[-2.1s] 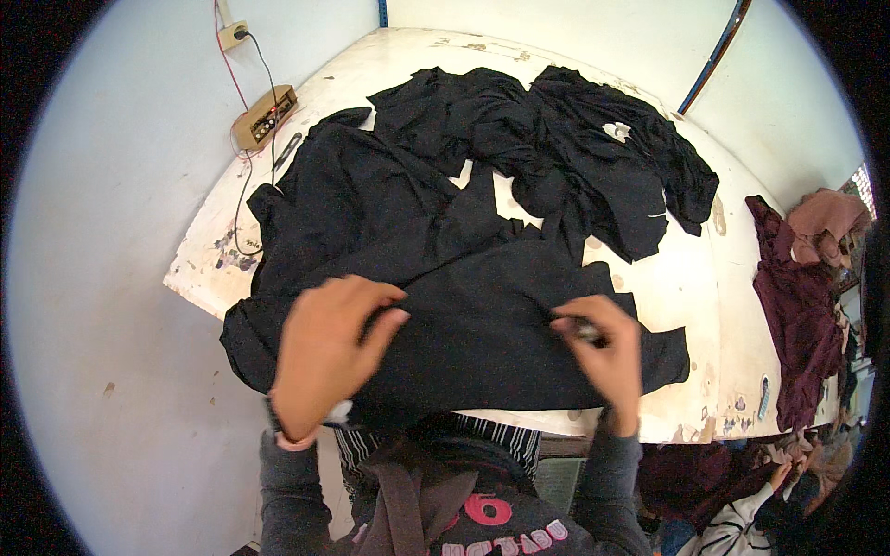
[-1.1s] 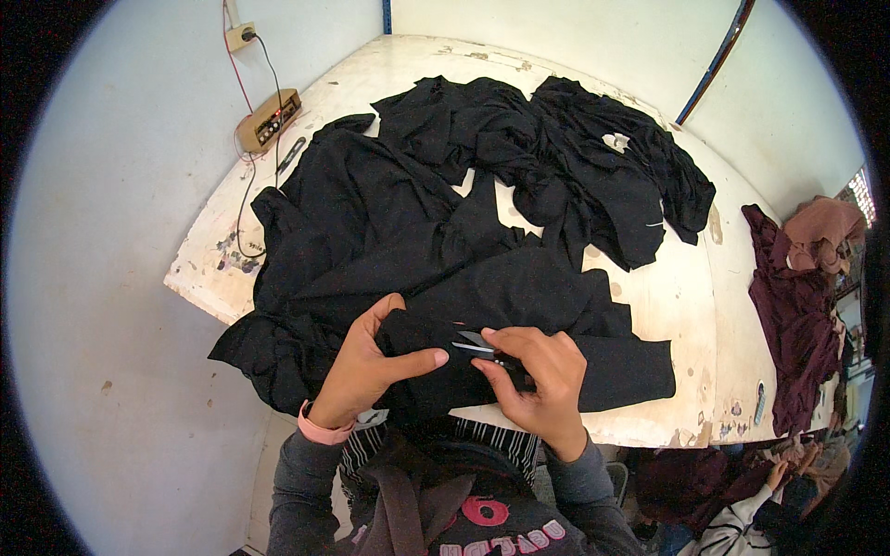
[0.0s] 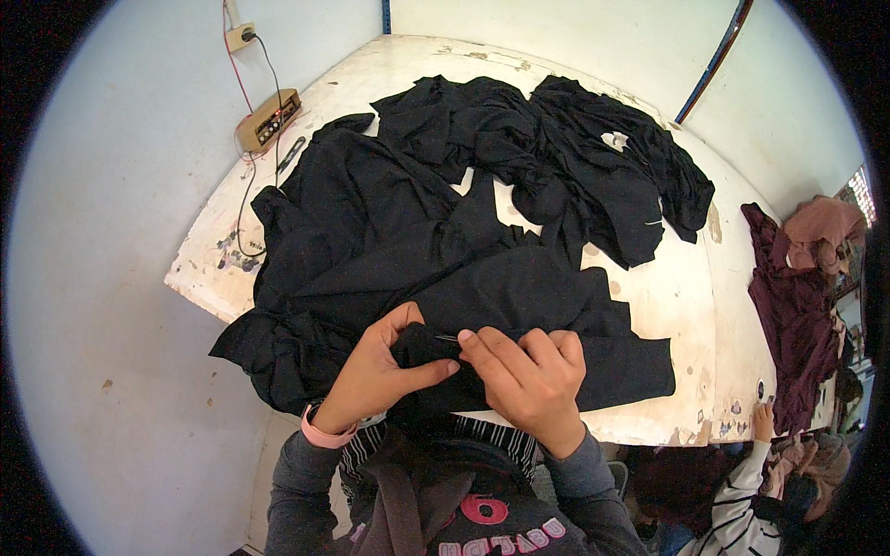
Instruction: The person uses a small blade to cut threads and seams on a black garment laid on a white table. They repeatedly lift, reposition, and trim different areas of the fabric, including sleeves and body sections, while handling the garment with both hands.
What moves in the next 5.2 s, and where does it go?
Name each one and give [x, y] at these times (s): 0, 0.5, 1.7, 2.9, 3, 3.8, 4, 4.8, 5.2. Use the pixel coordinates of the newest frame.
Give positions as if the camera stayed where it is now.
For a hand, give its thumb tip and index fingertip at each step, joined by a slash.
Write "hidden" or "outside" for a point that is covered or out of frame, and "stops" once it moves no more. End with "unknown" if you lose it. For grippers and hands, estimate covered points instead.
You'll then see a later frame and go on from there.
black button-up shirt: [424, 299] [414, 300] [412, 300] [415, 291] [416, 291] [413, 291] [415, 290] [419, 295] [393, 299]
black thread snips: [462, 342] [583, 342] [559, 340] [517, 328] [512, 325] [542, 353] [544, 354] [558, 320] [549, 330]
left hand: [461, 374]/[429, 346] [309, 260]/[292, 260] [482, 353]/[488, 350] [454, 325]/[475, 320] [453, 324]/[475, 319] [426, 310]/[448, 310] [486, 353]/[469, 314] [385, 290]/[327, 273] [139, 237]/[153, 205]
right hand: [479, 359]/[471, 330] [548, 353]/[557, 347] [521, 339]/[533, 331] [519, 324]/[508, 311] [515, 325]/[504, 314] [507, 361]/[520, 329] [508, 358]/[516, 334] [525, 320]/[546, 318] [538, 331]/[553, 317]

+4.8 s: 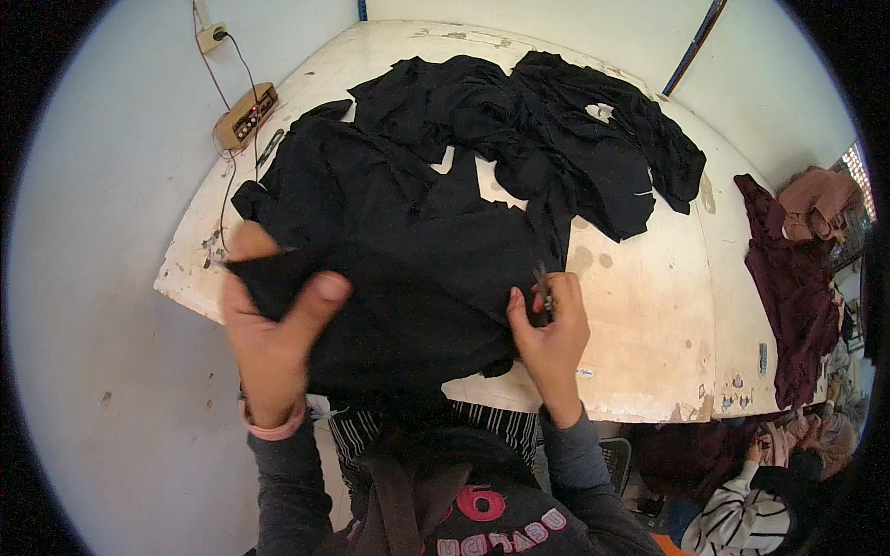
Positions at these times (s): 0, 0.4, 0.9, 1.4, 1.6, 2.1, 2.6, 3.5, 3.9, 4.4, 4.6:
black button-up shirt: [394, 278] [365, 284] [387, 266] [384, 272] [384, 269] [383, 268] [383, 267] [383, 264] [382, 266] [379, 269] [384, 277]
black thread snips: [545, 296] [537, 307] [562, 339] [490, 318] [507, 310] [499, 328] [488, 325] [481, 323] [475, 322] [479, 337] [481, 331]
left hand: [350, 274]/[293, 262] [110, 246]/[123, 214] [246, 266]/[221, 211] [428, 341]/[428, 323] [437, 328]/[437, 318] [429, 328]/[431, 317] [430, 326]/[432, 317] [411, 313]/[412, 291] [410, 315]/[412, 290] [403, 315]/[408, 302] [261, 256]/[266, 241]
right hand: [511, 299]/[532, 295] [526, 309]/[540, 294] [540, 330]/[534, 309] [459, 322]/[454, 318] [472, 314]/[467, 303] [477, 325]/[484, 311] [466, 322]/[472, 314] [465, 326]/[480, 310] [462, 326]/[478, 308] [446, 331]/[467, 305] [452, 343]/[457, 326]

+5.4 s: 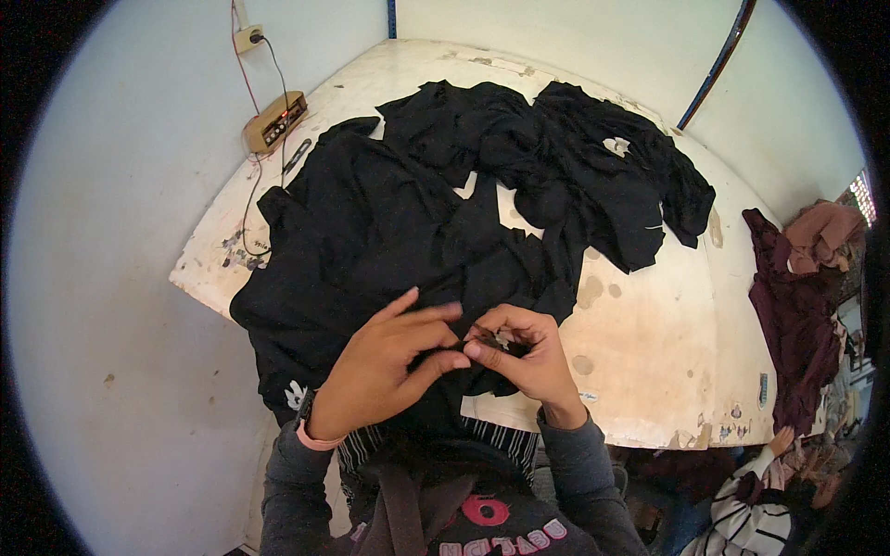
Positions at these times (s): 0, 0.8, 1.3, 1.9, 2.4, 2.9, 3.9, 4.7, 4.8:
black button-up shirt: [403, 285] [382, 291] [380, 296] [404, 281] [402, 280] [399, 280] [408, 293] [479, 246] [480, 271]
black thread snips: [498, 342] [411, 369] [495, 372] [492, 347] [585, 305] [484, 312] [494, 331] [686, 164] [706, 120]
left hand: [444, 356]/[450, 334] [161, 253]/[167, 214] [171, 248]/[153, 215] [439, 367]/[406, 346] [429, 366]/[389, 336] [415, 350]/[390, 332] [338, 240]/[290, 208] [349, 134]/[350, 73] [372, 151]/[371, 88]
right hand: [465, 350]/[469, 338] [381, 403]/[399, 353] [458, 390]/[460, 384] [456, 350]/[457, 347] [547, 293]/[554, 277] [452, 314]/[448, 316] [459, 335]/[464, 327] [680, 154]/[682, 125] [685, 109]/[691, 79]

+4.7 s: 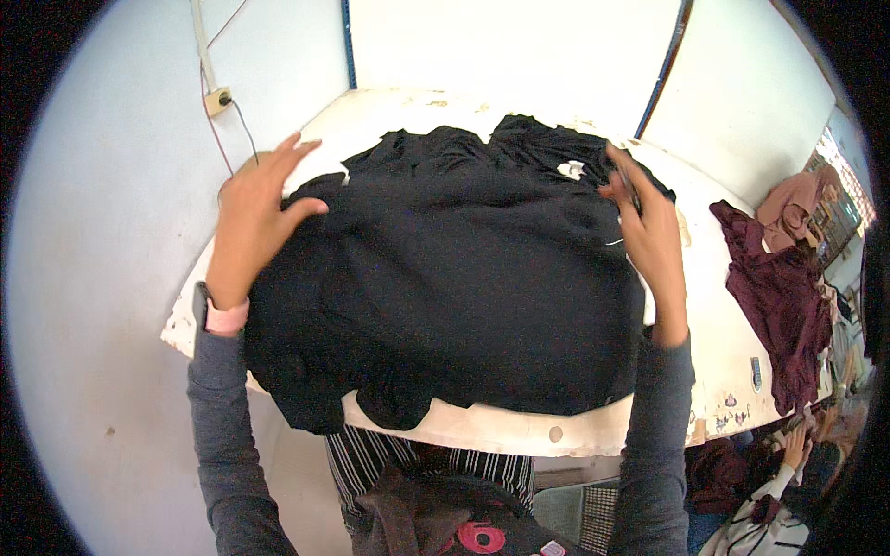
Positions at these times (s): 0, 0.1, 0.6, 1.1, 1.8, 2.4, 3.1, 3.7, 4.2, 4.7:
black button-up shirt: [438, 292] [441, 314] [415, 307] [420, 316] [410, 323] [412, 323] [426, 329] stops
black thread snips: [624, 181] [638, 133] [530, 381] [585, 388] [430, 400] [471, 420] [462, 421] [482, 445] [493, 425] [482, 420]
left hand: [313, 202]/[308, 146] [334, 216]/[326, 159] [264, 329]/[268, 349] [333, 338]/[343, 339] [355, 381]/[368, 396] [366, 396]/[377, 397] [417, 409]/[431, 424] [439, 420]/[447, 428] [432, 409]/[440, 420] [433, 410]/[445, 421]
right hand: [616, 172]/[617, 144] [615, 129]/[619, 97] [510, 393]/[519, 376] [565, 398]/[577, 383] [439, 410]/[432, 386] [472, 420]/[465, 393] [468, 430]/[467, 411] [491, 443]/[484, 415] [487, 432]/[490, 413] [484, 426]/[487, 413]

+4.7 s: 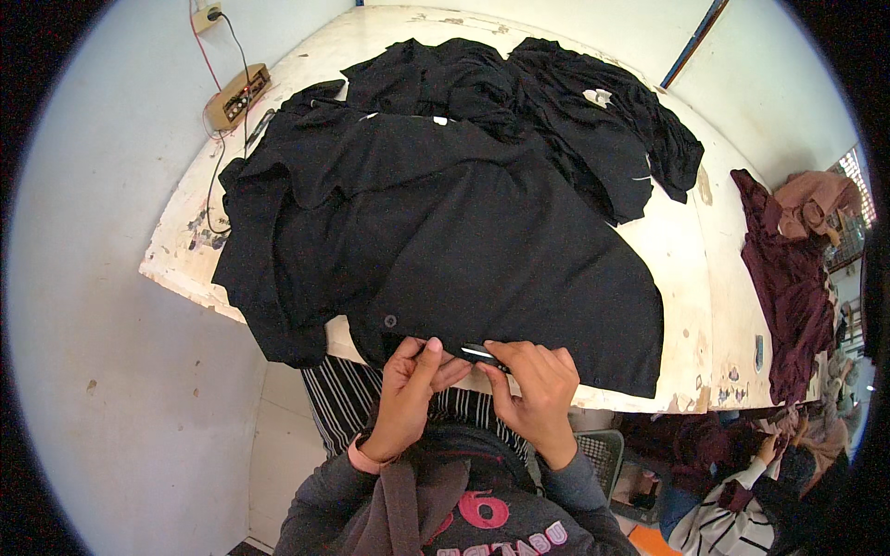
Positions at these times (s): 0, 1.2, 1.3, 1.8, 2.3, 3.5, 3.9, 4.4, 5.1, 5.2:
black button-up shirt: [434, 243] [433, 240] [434, 240] [433, 239] [433, 236] [435, 246] [431, 243] [429, 246] [415, 229] [411, 230]
black thread snips: [487, 357] [495, 342] [501, 345] [480, 337] [514, 343] [510, 376] [553, 416] [557, 395] [538, 329] [533, 320]
left hand: [430, 341]/[442, 354] [373, 293]/[384, 297] [373, 290]/[384, 295] [375, 286]/[379, 291] [344, 253]/[356, 259] [335, 203]/[342, 210] [349, 215]/[331, 192] [501, 396]/[516, 359] [471, 319]/[472, 307] [463, 305]/[465, 297]
right hand: [487, 364]/[493, 348] [494, 350]/[495, 334] [501, 352]/[503, 335] [484, 346]/[484, 327] [514, 350]/[516, 331] [518, 384]/[515, 367] [544, 432]/[554, 384] [535, 395]/[541, 384] [488, 325]/[509, 290] [497, 312]/[527, 281]

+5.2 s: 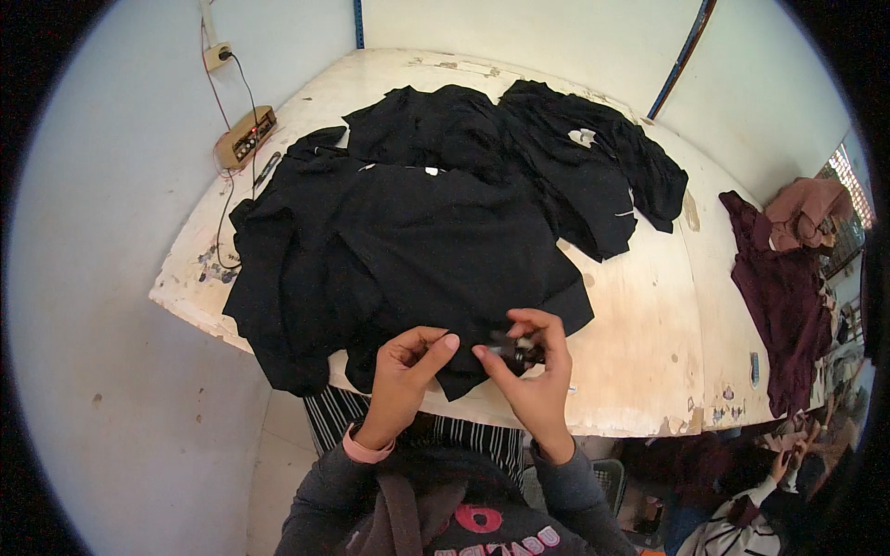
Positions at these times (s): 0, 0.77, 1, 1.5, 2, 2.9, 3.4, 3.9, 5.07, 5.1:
black button-up shirt: [406, 272] [404, 267] [406, 266] [406, 267] [408, 267] [409, 269] [407, 271] [442, 273] [437, 310] [437, 310]
black thread snips: [517, 352] [508, 349] [501, 354] [505, 356] [504, 356] [521, 352] [508, 356] hidden [517, 381] [516, 383]
left hand: [453, 340]/[455, 333] [450, 349]/[441, 347] [456, 353]/[450, 352] [454, 369]/[464, 357] [459, 375]/[474, 372] [461, 337]/[455, 339] [476, 361]/[469, 346] [400, 326]/[427, 292] [418, 392]/[421, 374] [409, 402]/[409, 385]
right hand: [484, 346]/[510, 317] [498, 356]/[511, 336] [492, 362]/[504, 340] [500, 363]/[510, 345] [501, 363]/[512, 346] [509, 359]/[522, 338] [495, 368]/[511, 340] [758, 413]/[761, 414] [499, 382]/[500, 352] [499, 383]/[499, 355]

